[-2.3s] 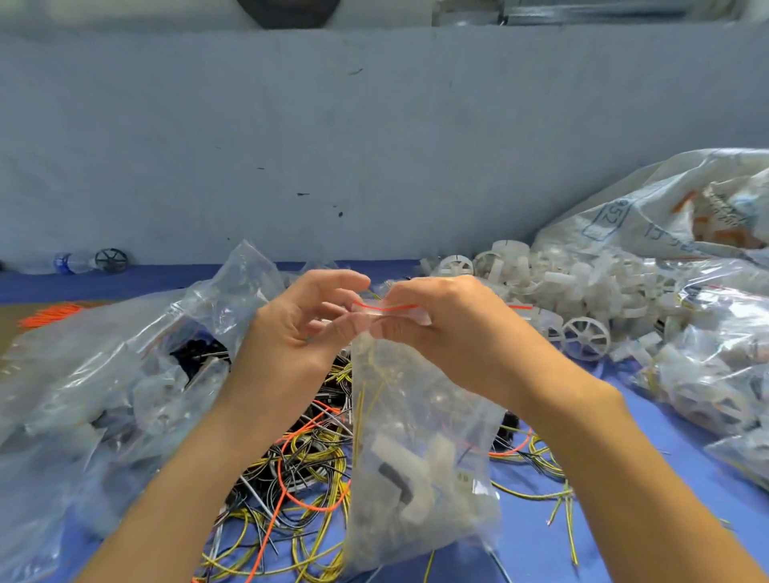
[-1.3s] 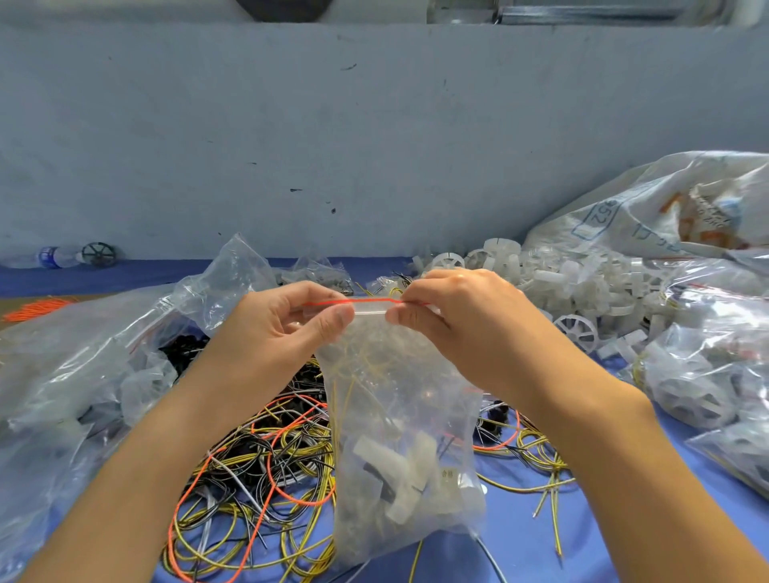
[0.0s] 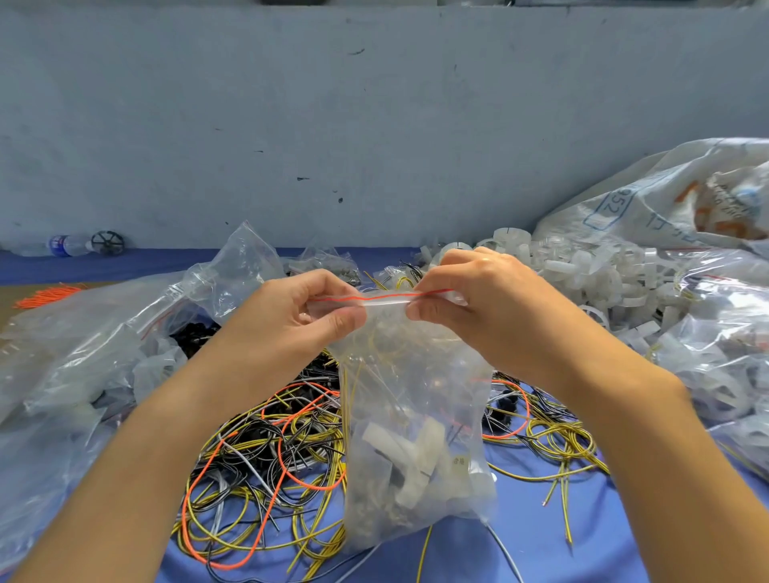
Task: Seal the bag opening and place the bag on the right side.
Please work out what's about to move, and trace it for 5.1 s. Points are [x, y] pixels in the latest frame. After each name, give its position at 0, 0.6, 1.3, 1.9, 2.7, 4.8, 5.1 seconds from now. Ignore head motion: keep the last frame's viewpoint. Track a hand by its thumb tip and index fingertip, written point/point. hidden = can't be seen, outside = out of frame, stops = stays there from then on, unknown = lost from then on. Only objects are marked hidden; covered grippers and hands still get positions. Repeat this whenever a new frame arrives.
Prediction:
zip bag filled with white plastic wheels: [415, 421] [410, 423] [394, 415] [394, 419] [405, 420] outside outside
left hand: [366, 312]/[368, 310] [386, 304]/[390, 306] [387, 303]/[386, 310] [402, 298]/[404, 310] [404, 288]/[404, 295] [436, 209]/[436, 184] [686, 109]/[656, 119]
right hand: [404, 300]/[401, 299] [407, 297]/[400, 293] [434, 288]/[429, 288] [414, 286]/[405, 289] [404, 286]/[397, 284] outside outside

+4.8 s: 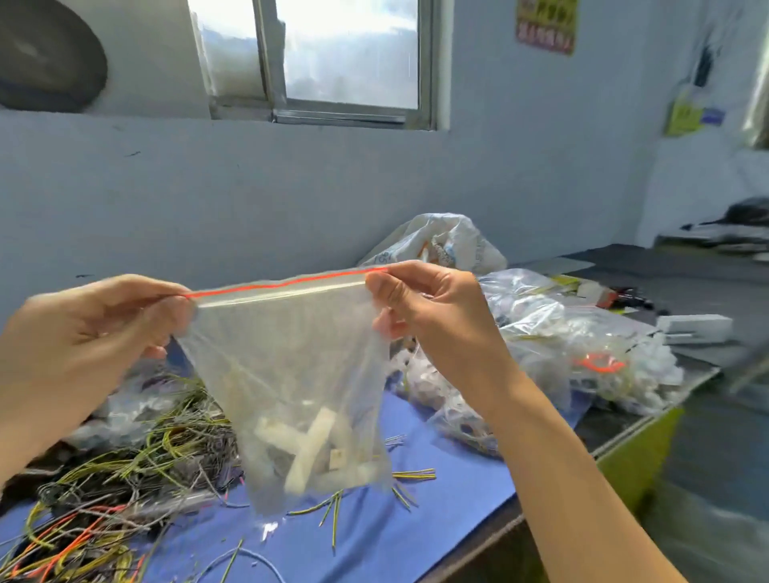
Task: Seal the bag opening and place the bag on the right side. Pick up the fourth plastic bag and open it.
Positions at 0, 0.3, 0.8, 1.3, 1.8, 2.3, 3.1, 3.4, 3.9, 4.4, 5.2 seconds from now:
zip bag filled with white plastic wheels: [300, 385] [350, 380] [466, 220] [466, 329] [479, 329] [451, 329] stops
small zip bag of metal parts: hidden hidden hidden hidden hidden hidden outside outside [9, 421] [40, 515] [69, 532]
left hand: [150, 331]/[159, 305] [289, 253]/[290, 253] [422, 179]/[426, 181] [431, 309]/[431, 316] [460, 315]/[465, 319] [327, 316]/[324, 325] outside outside outside outside outside
right hand: [367, 279]/[365, 283] [422, 268]/[418, 277] [497, 202]/[492, 206] [499, 308]/[495, 310] [485, 313]/[483, 306] [337, 303]/[330, 301] outside outside [75, 407]/[66, 441] [96, 482]/[85, 501] [49, 444]/[50, 406]

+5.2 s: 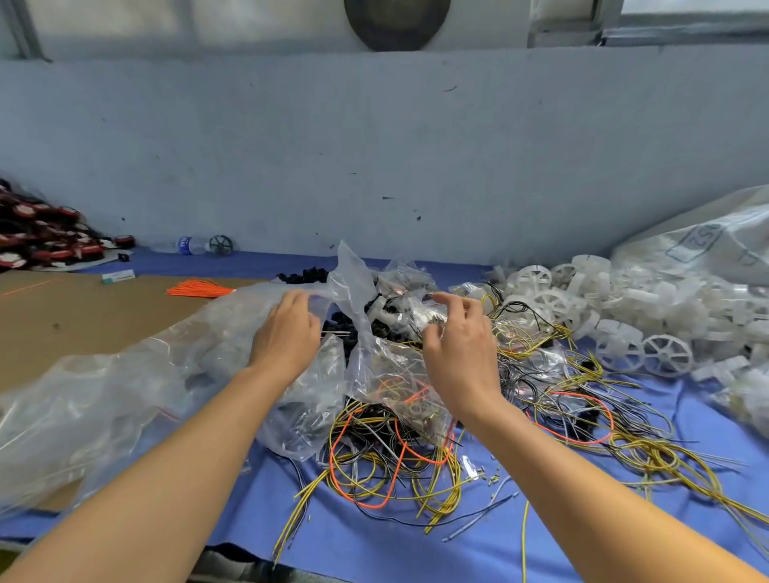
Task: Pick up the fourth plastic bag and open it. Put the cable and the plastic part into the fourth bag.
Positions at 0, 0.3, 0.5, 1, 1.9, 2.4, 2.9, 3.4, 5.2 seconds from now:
clear zip bag with red seal: [270, 319] [371, 216] [512, 124] [595, 377] [573, 453] [626, 482] [638, 486] [656, 480] [632, 460]
left hand: [306, 309]/[306, 294] [346, 157]/[363, 134] [405, 173]/[405, 144] [521, 409]/[495, 356] [478, 398]/[465, 365] [533, 444]/[540, 436] [515, 450]/[545, 457] [550, 468]/[559, 444] [606, 497]/[574, 439]
right hand: [435, 321]/[435, 291] [427, 292]/[445, 266] [486, 269]/[477, 280] [703, 316]/[631, 318] [657, 418]/[629, 398] [669, 392]/[652, 370] [536, 436]/[539, 443] [561, 432]/[549, 433] [572, 470]/[547, 417]

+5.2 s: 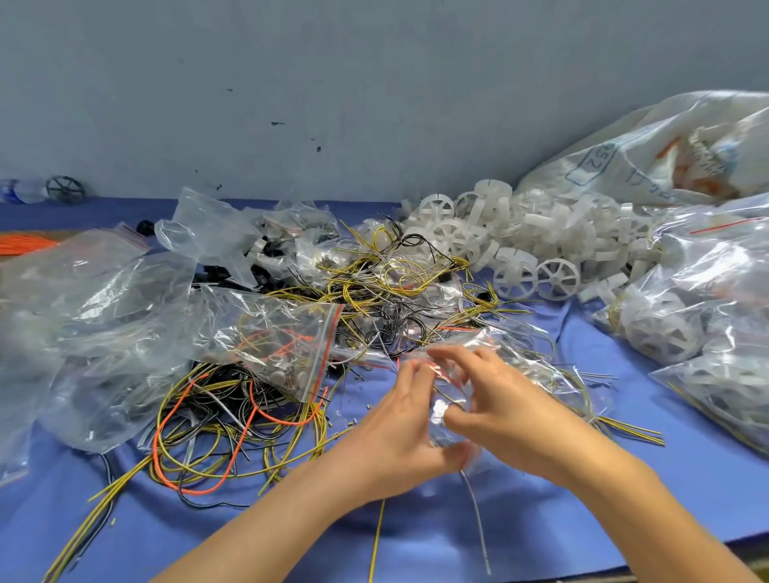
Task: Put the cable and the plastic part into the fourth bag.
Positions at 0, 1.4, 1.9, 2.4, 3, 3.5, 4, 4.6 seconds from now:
coiled yellow cable bundle: [361, 288] [350, 276] [286, 212] [354, 268] [352, 292] [348, 283] [351, 306] [357, 298]
left hand: [468, 437]/[450, 376] [333, 248]/[332, 261] [264, 168]/[264, 165] [341, 236]/[367, 229] [327, 233]/[326, 243] [315, 233]/[320, 244] [336, 263]/[352, 260] [342, 263]/[328, 260]
right hand: [441, 411]/[419, 356] [441, 298]/[435, 288] [391, 264]/[381, 241] [357, 263]/[338, 269] [379, 258]/[331, 286] [372, 283]/[337, 284] [369, 295]/[342, 298] [381, 293]/[354, 292]

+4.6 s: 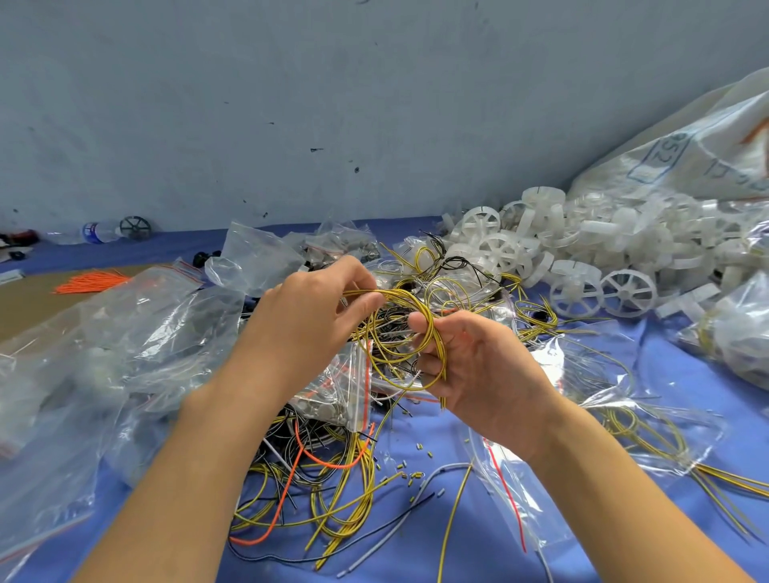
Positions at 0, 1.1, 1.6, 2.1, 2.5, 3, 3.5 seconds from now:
coiled yellow cable bundle: [402, 337] [400, 340] [405, 344] [403, 329] [461, 320] [489, 308] [485, 304]
left hand: [385, 297]/[370, 293] [323, 309]/[311, 311] [380, 306]/[390, 316] [365, 297]/[365, 319] [451, 330]/[482, 355] [486, 361]/[500, 381] [472, 372]/[478, 395]
right hand: [428, 327]/[399, 328] [423, 334]/[388, 342] [424, 322]/[387, 333] [436, 305]/[399, 327] [480, 282]/[461, 314] [508, 290]/[487, 323] [517, 295]/[489, 319]

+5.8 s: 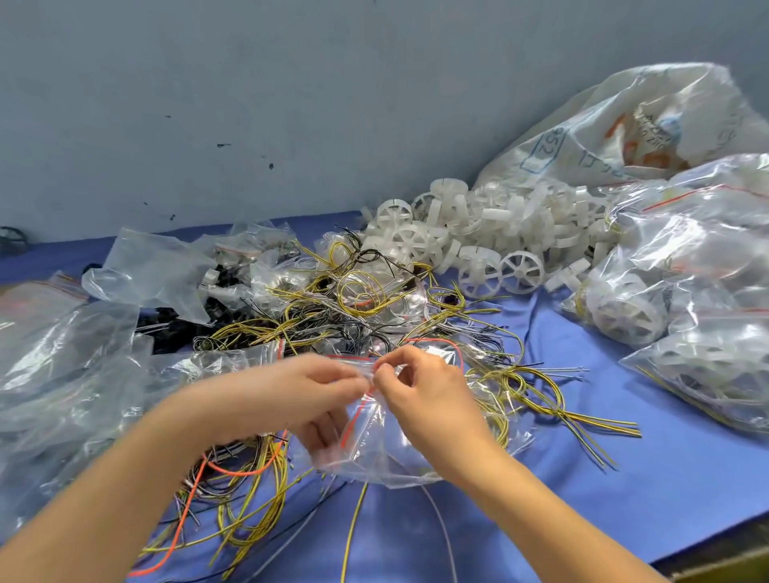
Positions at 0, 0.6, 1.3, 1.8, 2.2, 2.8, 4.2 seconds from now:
clear zip bag with red seal: [415, 427] [395, 447] stops
coiled white cable: hidden [328, 309] [302, 290] [313, 315] [306, 316] [361, 306] [252, 430]
left hand: [369, 384]/[382, 400] [324, 310]/[325, 300] [275, 283]/[289, 269] [290, 322]/[310, 327] [274, 297]/[285, 315] [361, 335]/[379, 346] [233, 428]/[198, 467]
right hand: [379, 366]/[374, 376] [370, 321]/[357, 337] [323, 279]/[324, 239] [324, 312]/[312, 328] [325, 309]/[305, 328] [368, 292]/[339, 291] [329, 439]/[299, 455]

